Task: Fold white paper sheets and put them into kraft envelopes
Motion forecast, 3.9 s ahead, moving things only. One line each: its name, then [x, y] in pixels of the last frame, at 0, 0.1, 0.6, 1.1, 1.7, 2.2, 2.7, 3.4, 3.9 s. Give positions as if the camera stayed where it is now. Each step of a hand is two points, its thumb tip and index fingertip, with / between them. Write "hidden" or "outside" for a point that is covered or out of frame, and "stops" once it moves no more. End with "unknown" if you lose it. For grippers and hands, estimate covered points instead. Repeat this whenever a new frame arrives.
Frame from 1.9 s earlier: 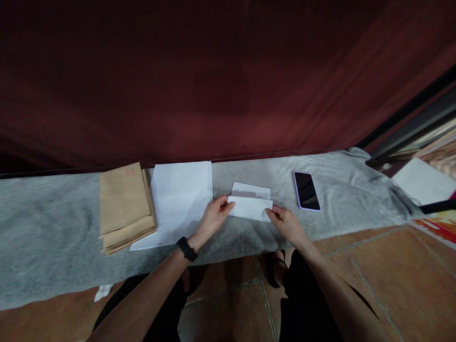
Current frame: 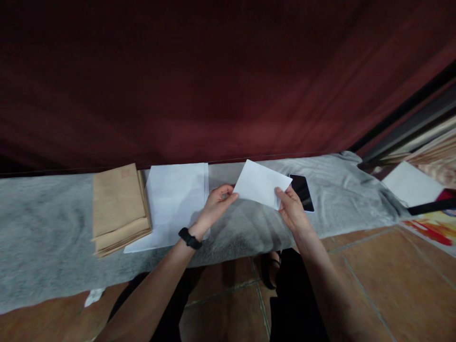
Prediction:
folded white paper sheet: [262, 184] [264, 184] [254, 198] [248, 199] [239, 197] [239, 197] stops
left hand: [239, 195]/[237, 195] [239, 195]/[236, 197] [238, 197]/[235, 196] [237, 204]/[233, 203] [244, 212]/[245, 226] [247, 216]/[242, 198] [241, 218]/[238, 201] [235, 205]/[236, 194] [233, 199]/[227, 187]
right hand: [277, 189]/[274, 183] [279, 187]/[278, 183] [268, 191]/[268, 187] [267, 189]/[267, 181] [241, 212]/[237, 199] [246, 214]/[243, 199] [257, 212]/[262, 199] [241, 205]/[242, 192] [254, 201]/[259, 190]

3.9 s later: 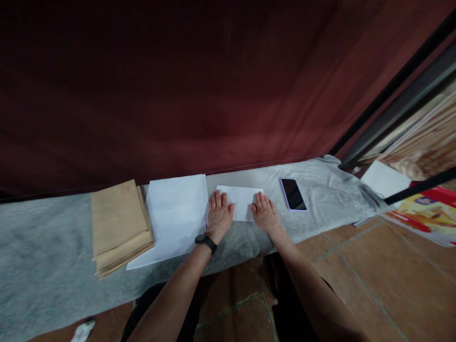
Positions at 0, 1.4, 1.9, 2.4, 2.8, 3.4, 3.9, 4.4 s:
folded white paper sheet: [241, 203] [238, 205] [240, 207] [240, 207] [241, 206] [232, 205] [234, 218] [234, 212]
left hand: [232, 206]/[226, 195] [241, 204]/[236, 193] [235, 205]/[227, 193] [236, 205]/[227, 193] [235, 203]/[227, 192] [212, 183]/[213, 182] [226, 196]/[228, 190] [234, 243]/[241, 229]
right hand: [252, 206]/[255, 195] [243, 211]/[240, 198] [255, 206]/[258, 195] [261, 206]/[264, 200] [259, 201]/[260, 206] [248, 222]/[238, 220] [249, 241]/[236, 235] [256, 230]/[245, 231]

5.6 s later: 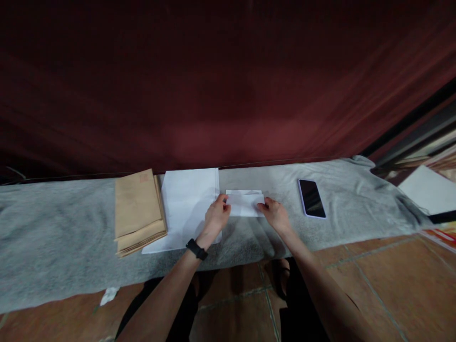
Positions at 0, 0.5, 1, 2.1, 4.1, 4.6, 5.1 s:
stack of kraft envelopes: [140, 214] [140, 214] [140, 214] [140, 214] hidden hidden [172, 197]
stack of white paper sheets: [189, 208] [189, 208] [189, 208] [189, 208] [188, 209] [190, 209] [168, 222]
kraft envelope: [137, 204] [137, 204] [137, 204] [137, 204] hidden hidden [171, 189]
left hand: [227, 207]/[229, 200] [227, 206]/[230, 204] [227, 205]/[229, 202] [248, 211]/[240, 197] unknown
right hand: [260, 205]/[262, 209] [259, 203]/[263, 201] [259, 200]/[263, 194] [247, 212]/[247, 197] [228, 209]/[223, 201] [216, 206]/[217, 201] [200, 208]/[195, 201]

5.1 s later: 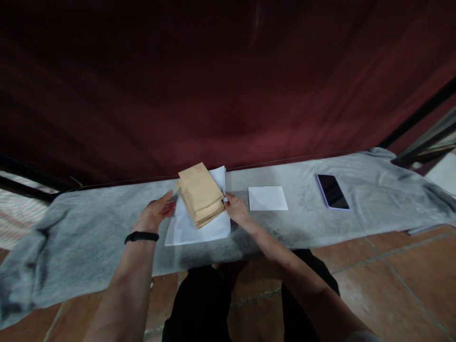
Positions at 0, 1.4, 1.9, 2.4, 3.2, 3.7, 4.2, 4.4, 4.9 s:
stack of kraft envelopes: [201, 196] hidden [181, 203] [177, 206] [169, 211] stops
stack of white paper sheets: [201, 217] [191, 229] [195, 225] [200, 215] stops
kraft envelope: [200, 188] hidden [180, 195] [175, 198] [167, 203] stops
right hand: [227, 204]/[222, 199] [208, 215]/[201, 210] [212, 212]/[206, 205] [228, 205]/[224, 196] [276, 201]/[277, 189] [270, 200]/[268, 189] [274, 199]/[276, 187] [280, 199]/[281, 188] [304, 193]/[308, 183]

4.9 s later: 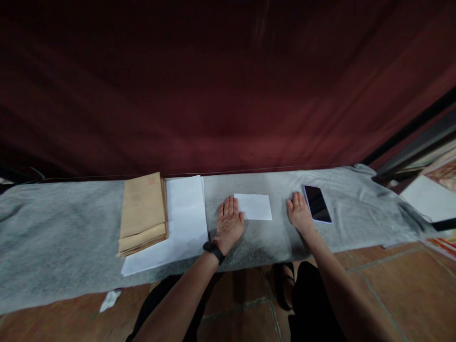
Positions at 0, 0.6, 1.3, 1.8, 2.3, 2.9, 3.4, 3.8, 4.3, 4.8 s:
folded white paper sheet: [253, 206] [253, 206] [251, 207] [252, 207] [251, 206] [251, 205] [243, 214] stops
left hand: [240, 214]/[236, 200] [243, 214]/[238, 199] [242, 217]/[237, 202] [248, 222]/[248, 208] [244, 222]/[252, 213] [235, 198]/[235, 196] [228, 206]/[229, 197] [246, 212]/[242, 199] [240, 218]/[232, 202] [229, 216]/[223, 202]
right hand: [289, 204]/[294, 193] [280, 203]/[284, 191] [262, 211]/[264, 199] [262, 216]/[263, 201] [256, 223]/[255, 208] [266, 200]/[265, 202] [256, 208]/[254, 197] [244, 222]/[240, 207] [254, 217]/[255, 202] [263, 215]/[265, 201]

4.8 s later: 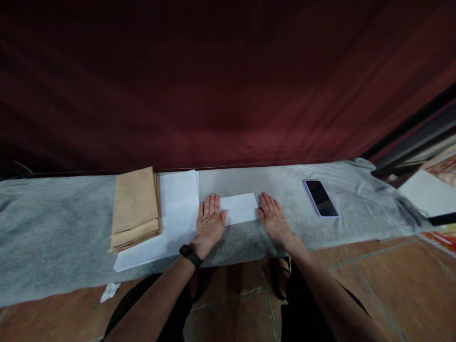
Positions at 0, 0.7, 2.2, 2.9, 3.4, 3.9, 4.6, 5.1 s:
folded white paper sheet: [239, 208] [238, 208] [250, 191] [244, 211] stops
kraft envelope: [135, 200] [135, 200] [135, 200] [135, 200] [135, 200] [131, 203] [191, 214] [214, 214]
left hand: [224, 212]/[218, 198] [230, 215]/[226, 200] [228, 195]/[225, 190] [239, 212]/[238, 197] [230, 217]/[222, 202] [158, 220]/[154, 208] [227, 211]/[227, 215] [236, 230]/[229, 188]
right hand: [259, 211]/[260, 197] [245, 215]/[247, 199] [260, 196]/[255, 195] [254, 210]/[254, 195] [254, 210]/[251, 199] [255, 210]/[253, 200] [226, 230]/[224, 206] [245, 208]/[239, 209]

